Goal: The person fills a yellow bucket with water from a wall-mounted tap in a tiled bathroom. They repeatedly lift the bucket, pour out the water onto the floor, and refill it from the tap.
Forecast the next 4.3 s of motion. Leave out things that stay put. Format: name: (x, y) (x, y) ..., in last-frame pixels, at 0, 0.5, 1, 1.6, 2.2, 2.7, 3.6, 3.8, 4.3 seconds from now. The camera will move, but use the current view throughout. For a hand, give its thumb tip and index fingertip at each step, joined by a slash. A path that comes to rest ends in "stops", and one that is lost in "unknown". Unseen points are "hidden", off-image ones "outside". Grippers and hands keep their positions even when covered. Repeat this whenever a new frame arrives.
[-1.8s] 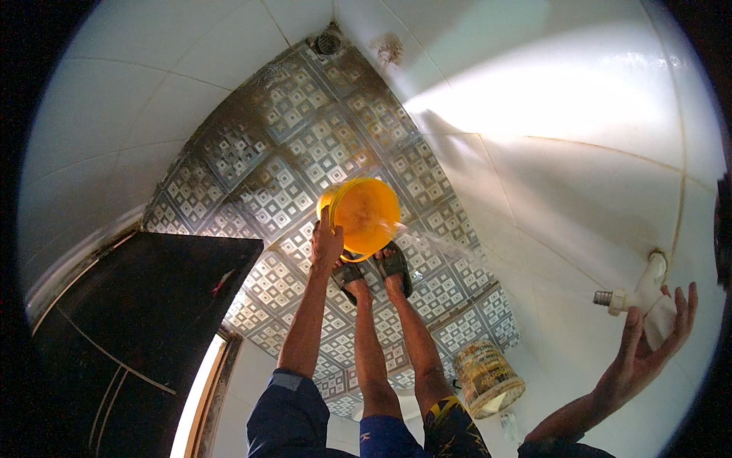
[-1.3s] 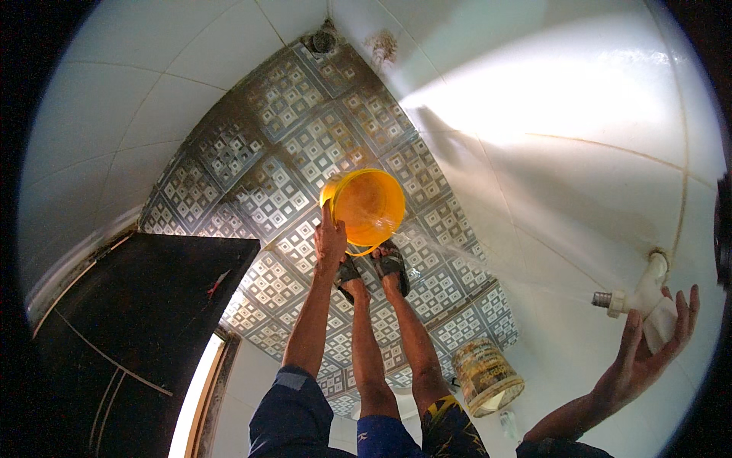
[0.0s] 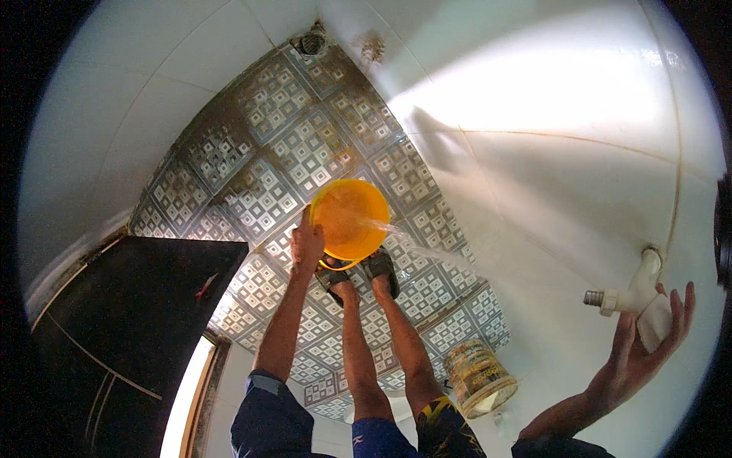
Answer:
yellow plastic bucket: (349, 220) (346, 219) (339, 226) (339, 228) (334, 226) (333, 209) (335, 217) (344, 212) (331, 197)
left hand: (318, 227)/(308, 206) (317, 227)/(308, 206) (307, 233)/(301, 213) (311, 231)/(305, 210) (306, 235)/(296, 207) (312, 229)/(297, 212) (315, 235)/(312, 229) (326, 233)/(323, 229) (312, 219)/(303, 205)
right hand: (638, 312)/(679, 288) (637, 312)/(677, 288) (638, 311)/(680, 289) (638, 311)/(679, 289) (641, 312)/(681, 292) (643, 316)/(682, 297) (645, 314)/(684, 294) (644, 321)/(679, 304) (634, 317)/(665, 298)

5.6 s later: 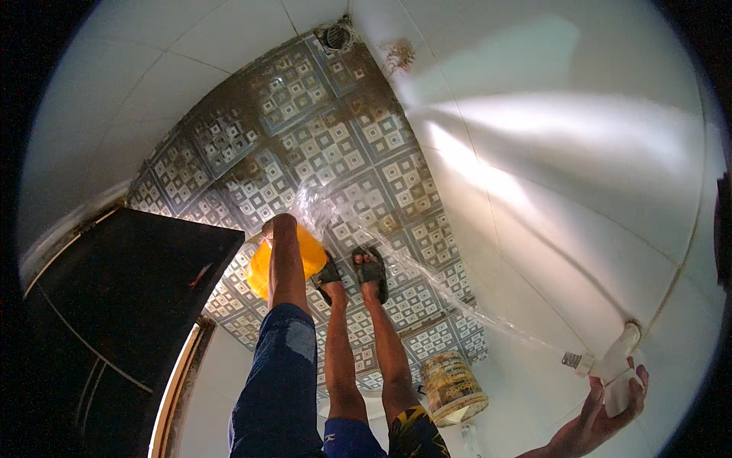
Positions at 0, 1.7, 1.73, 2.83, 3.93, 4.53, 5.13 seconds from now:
yellow plastic bucket: (286, 261) (353, 231) (353, 232) (380, 233) (200, 239) (306, 285) (274, 387)
left hand: (292, 233)/(285, 232) (326, 244)/(318, 225) (327, 245)/(319, 226) (365, 255)/(345, 241) (224, 208)/(201, 176) (278, 297)/(249, 267) (263, 406)/(255, 395)
right hand: (602, 384)/(636, 379) (603, 386)/(634, 374) (604, 385)/(634, 374) (622, 375)/(648, 359) (602, 378)/(633, 369) (560, 375)/(613, 342) (545, 356)/(599, 322)

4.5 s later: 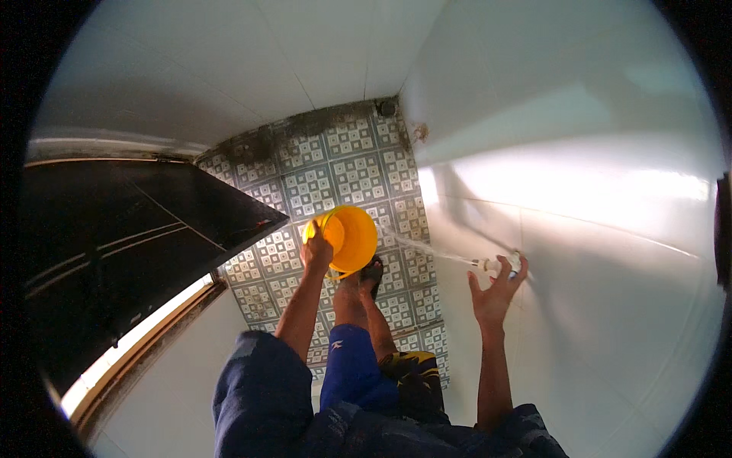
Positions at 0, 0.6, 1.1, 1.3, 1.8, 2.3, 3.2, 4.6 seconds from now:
yellow plastic bucket: (343, 239) (291, 307) (284, 343) (291, 347) (286, 337) (280, 340) (269, 345) (240, 294)
left hand: (324, 241)/(313, 220) (276, 319)/(271, 314) (269, 355)/(265, 353) stops
right hand: (474, 276)/(502, 257) (469, 276)/(492, 248) (463, 270)/(489, 240) (466, 272)/(491, 243) (465, 272)/(492, 240) (462, 270)/(490, 239) (470, 278)/(493, 244) (465, 261)/(493, 236)

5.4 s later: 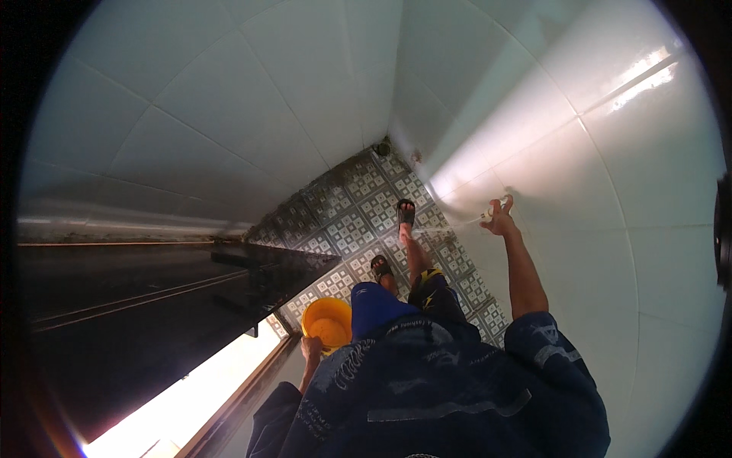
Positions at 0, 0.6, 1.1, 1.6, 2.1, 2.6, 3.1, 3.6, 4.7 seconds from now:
yellow plastic bucket: (327, 324) (326, 324) (345, 326) (361, 313) (411, 252) (440, 238) (434, 238) stops
left hand: (316, 338)/(309, 340) (316, 341)/(311, 341) (333, 341)/(328, 343) (349, 332)/(334, 325) (397, 262)/(383, 248) (426, 249)/(415, 237) (422, 249)/(410, 237) (423, 250)/(412, 237) (414, 251)/(406, 238)

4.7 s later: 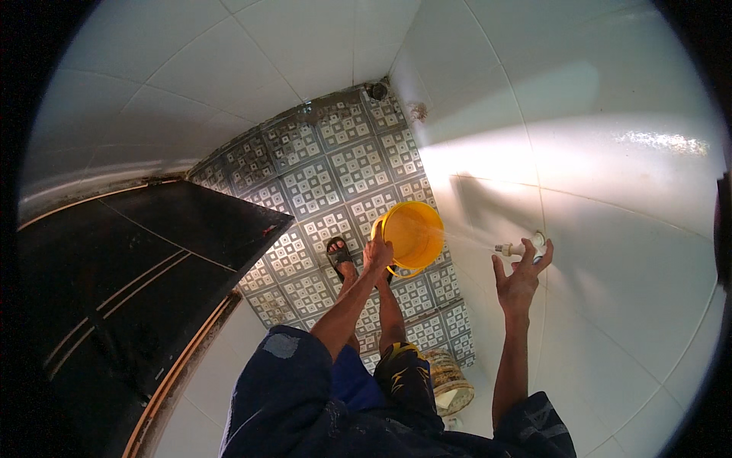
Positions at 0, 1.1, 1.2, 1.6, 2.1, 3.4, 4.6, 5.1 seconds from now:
yellow plastic bucket: (409, 236) (230, 179) (222, 185) (189, 182) (267, 171) (406, 228) (398, 231) (383, 203)
left hand: (384, 241)/(377, 220) (235, 153)/(218, 148) (234, 157)/(217, 151) (211, 152)/(189, 136) (273, 156)/(259, 142) (386, 229)/(380, 210) (381, 231)/(375, 215) (380, 184)/(375, 180)

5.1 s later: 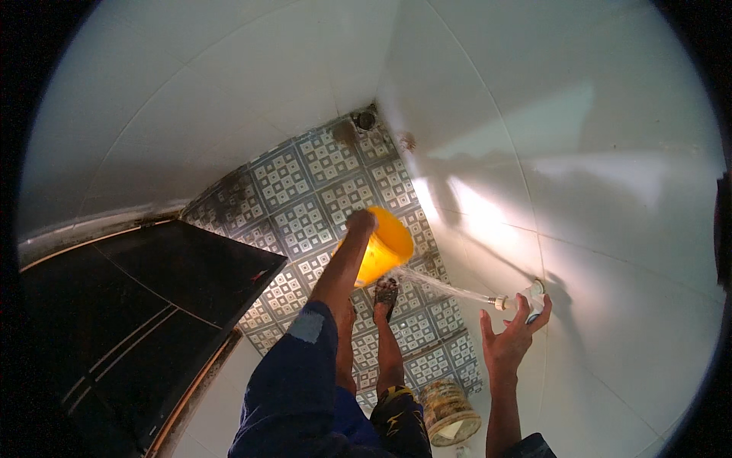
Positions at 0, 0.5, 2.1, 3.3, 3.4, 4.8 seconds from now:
yellow plastic bucket: (375, 245) (362, 198) (367, 266) (398, 264) (398, 264) (270, 223)
left hand: (372, 225)/(366, 221) (366, 172)/(349, 162) (359, 262)/(353, 243) (376, 264)/(371, 246) (378, 264)/(373, 246) (288, 201)/(275, 183)

